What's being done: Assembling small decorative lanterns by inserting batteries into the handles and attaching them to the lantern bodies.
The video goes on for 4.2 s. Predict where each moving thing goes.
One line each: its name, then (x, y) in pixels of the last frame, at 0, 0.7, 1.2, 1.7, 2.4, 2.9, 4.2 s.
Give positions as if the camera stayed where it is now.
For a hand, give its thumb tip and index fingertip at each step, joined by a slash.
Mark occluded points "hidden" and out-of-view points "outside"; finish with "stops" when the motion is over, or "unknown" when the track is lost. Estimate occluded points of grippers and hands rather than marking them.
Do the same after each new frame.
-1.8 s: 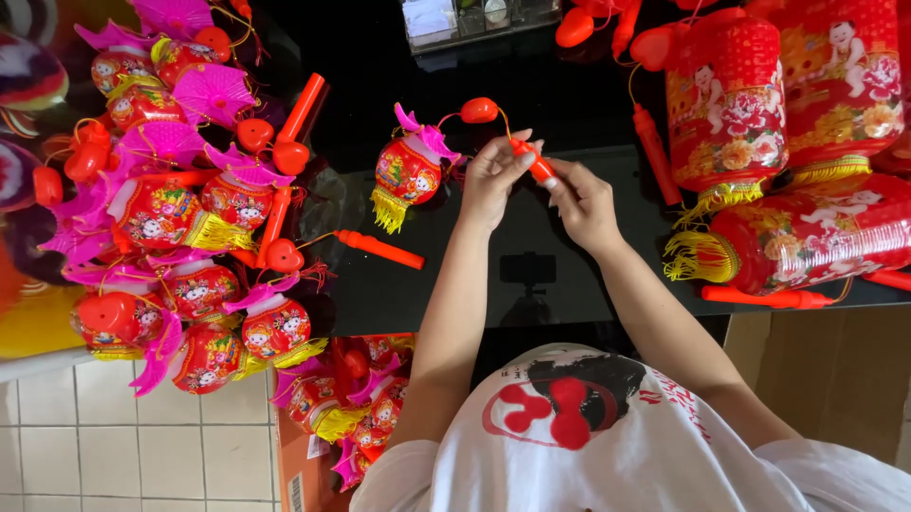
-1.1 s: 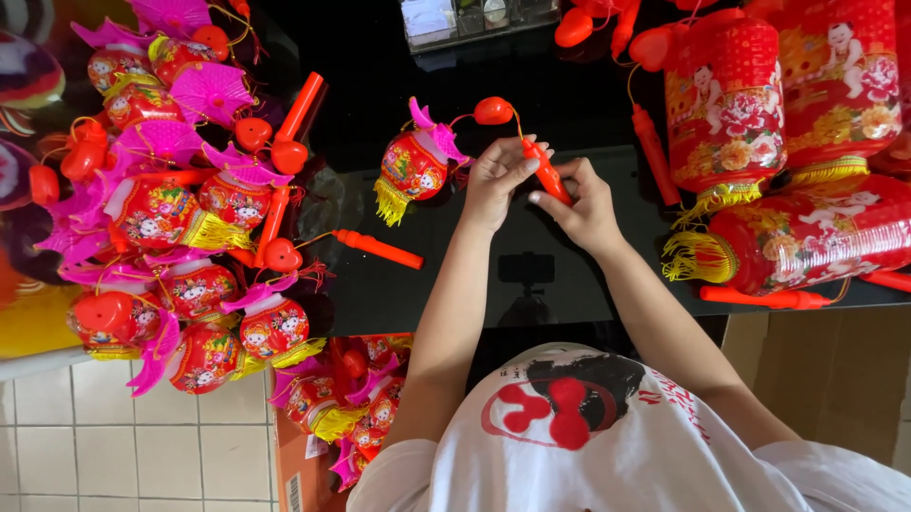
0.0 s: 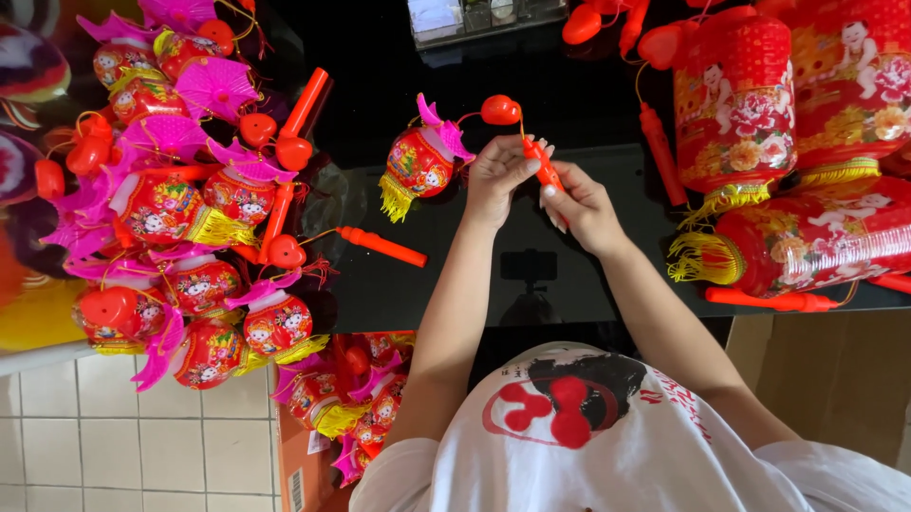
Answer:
small red lantern with pink roof: (421, 159) (421, 159) (421, 159) (421, 159) (421, 159) (421, 159) (464, 152)
red plastic lantern handle: (547, 174) (541, 171) (555, 169) (557, 173) (556, 173) (556, 173) (598, 155)
left hand: (542, 164)/(533, 134) (552, 165)/(538, 151) (553, 157)/(564, 149) (555, 168)/(562, 161) (556, 170)/(561, 166) (555, 169)/(563, 164) (500, 165)/(453, 112)
right hand: (547, 187)/(538, 170) (542, 189)/(539, 174) (555, 183)/(541, 188) (556, 186)/(540, 201) (554, 187)/(541, 201) (556, 186)/(541, 199) (586, 165)/(597, 141)

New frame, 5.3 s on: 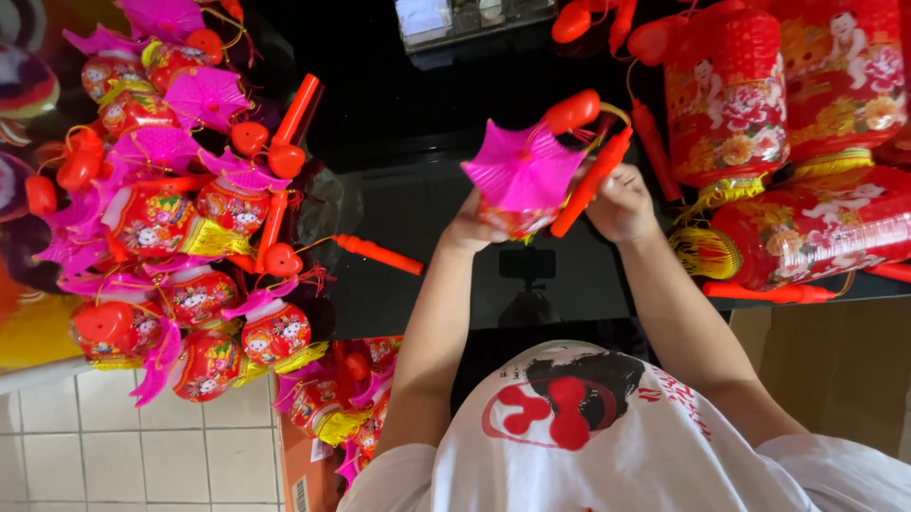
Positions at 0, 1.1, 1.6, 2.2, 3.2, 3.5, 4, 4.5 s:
small red lantern with pink roof: (520, 188) (527, 169) (533, 222) (532, 212) (507, 218) (511, 235) (478, 206) (421, 192)
red plastic lantern handle: (592, 182) (589, 173) (621, 218) (637, 235) (605, 212) (613, 241) (575, 193) (584, 184)
left hand: (523, 218)/(516, 146) (539, 211)/(530, 148) (536, 247)/(526, 227) (519, 276)/(532, 201) (469, 229)/(519, 196) (504, 277)/(512, 217) (495, 222)/(454, 199) (581, 205)/(531, 177)
right hand: (602, 180)/(578, 171) (597, 166)/(577, 161) (626, 289)/(605, 257) (629, 252)/(618, 228) (620, 218)/(588, 183) (599, 248)/(600, 220) (560, 202)/(563, 172) (595, 177)/(579, 167)

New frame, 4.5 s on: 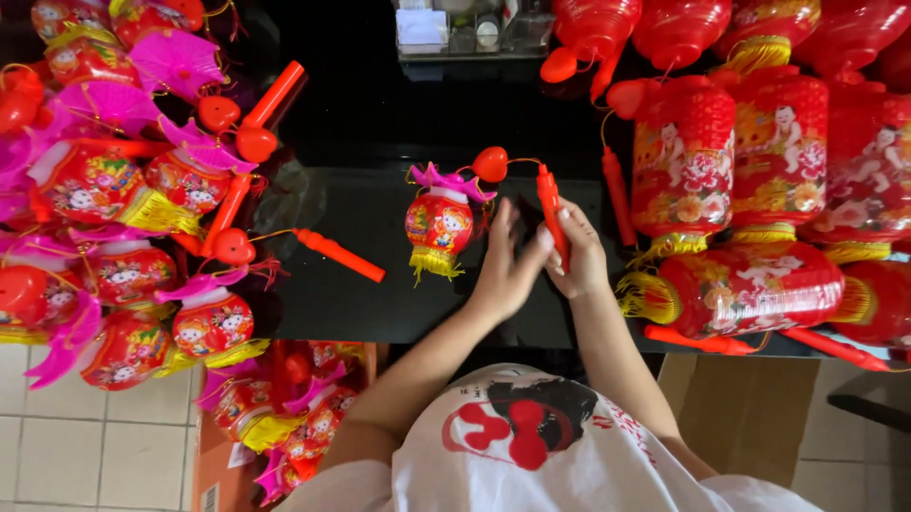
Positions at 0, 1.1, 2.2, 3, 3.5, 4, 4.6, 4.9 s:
red plastic lantern handle: (552, 216) (553, 219) (546, 222) (542, 224) (533, 229) (525, 216) (528, 225) (525, 279)
left hand: (550, 236)/(505, 202) (532, 191)/(538, 179) (522, 189)/(531, 179) (520, 190)/(529, 178) (501, 191)/(512, 182) (500, 182)/(511, 177) (487, 166)/(502, 174) (482, 163)/(497, 173)
right hand: (564, 212)/(550, 199) (565, 242)/(573, 233) (547, 252)/(574, 231) (552, 246)/(565, 230) (538, 251)/(554, 240) (549, 250)/(548, 239) (533, 248)/(535, 254) (511, 267)/(523, 273)

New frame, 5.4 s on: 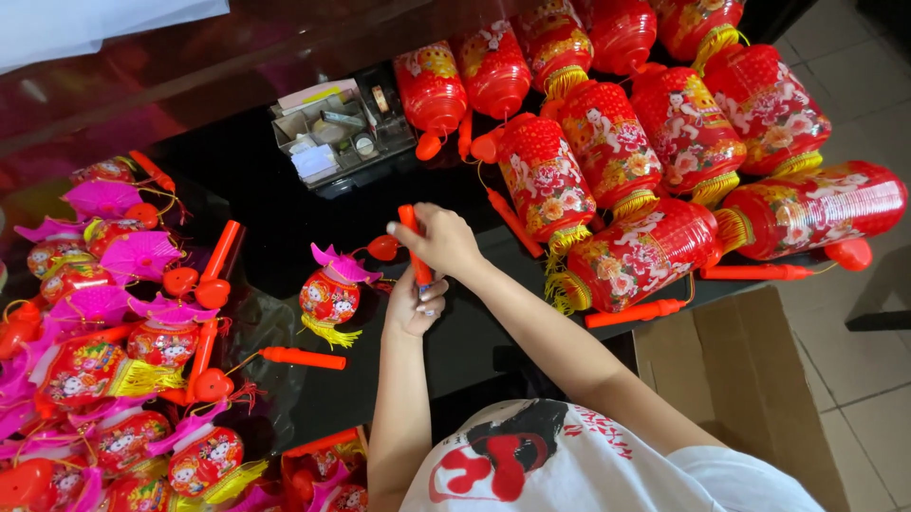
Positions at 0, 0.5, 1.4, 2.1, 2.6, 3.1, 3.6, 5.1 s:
red plastic lantern handle: (414, 245) (415, 265) (436, 229) (434, 288) (442, 283) (443, 271) stops
left hand: (418, 254)/(436, 262) (399, 245)/(418, 241) (388, 257)/(406, 246) (394, 254)/(409, 248) (404, 262)/(408, 250) (401, 261)/(403, 249) (406, 261)/(403, 245) (413, 265)/(411, 249)
right hand: (395, 230)/(413, 231) (410, 284)/(416, 254) (439, 245)/(441, 219) (425, 289)/(421, 289) (428, 292)/(424, 285) (438, 280)/(439, 267) (437, 277)/(438, 268) (445, 276)/(442, 268)

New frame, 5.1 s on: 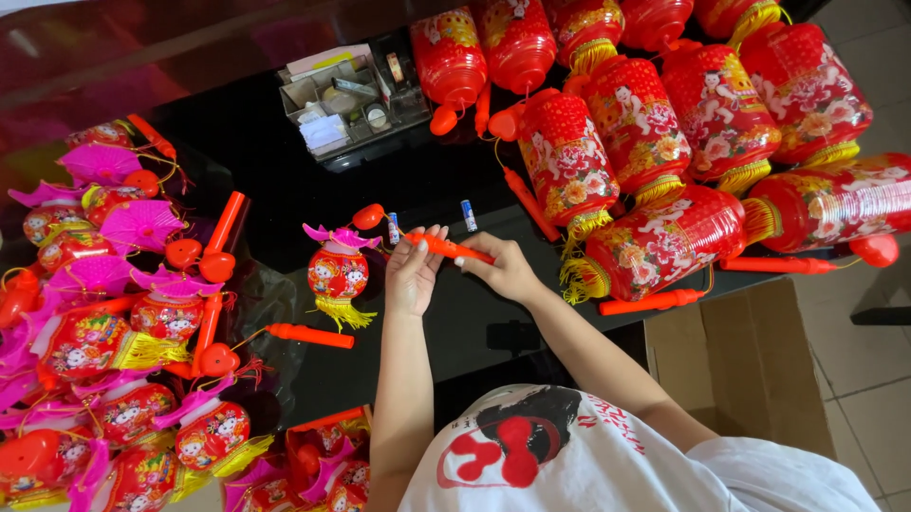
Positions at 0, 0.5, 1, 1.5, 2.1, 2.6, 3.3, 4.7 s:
small red lantern with pink roof: (337, 272) (337, 272) (353, 262) (358, 262) (388, 251) (431, 295) (293, 456) hidden
red plastic lantern handle: (451, 249) (444, 246) (453, 239) (458, 233) (471, 246) (465, 240) (268, 421) hidden
left hand: (424, 245)/(423, 228) (425, 244)/(423, 227) (435, 236)/(425, 212) (434, 225)/(423, 199) (408, 288)/(395, 268) (447, 321)/(391, 251) (229, 511)/(210, 497) unknown
right hand: (458, 257)/(455, 249) (471, 246)/(457, 237) (472, 249)/(475, 224) (451, 253)/(468, 233) (486, 244)/(478, 252) (484, 238)/(462, 245) (290, 425)/(287, 424) (314, 302)/(307, 296)

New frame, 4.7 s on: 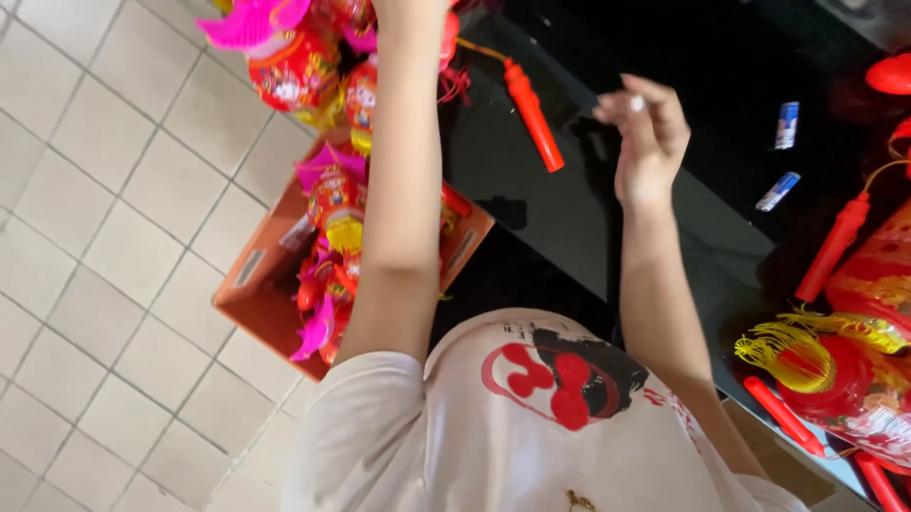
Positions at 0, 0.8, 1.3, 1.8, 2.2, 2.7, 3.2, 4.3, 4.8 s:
small red lantern with pink roof: hidden hidden (619, 148) (656, 175) (691, 185) (706, 205) (749, 196) (783, 213) (751, 241)
right hand: (635, 98)/(627, 81) (683, 106)/(738, 58) (691, 219)/(699, 183) (716, 237)/(734, 228) (678, 237)/(726, 182) (687, 251)/(749, 200) (705, 233)/(785, 206) (756, 269)/(755, 221) (746, 264)/(752, 216)

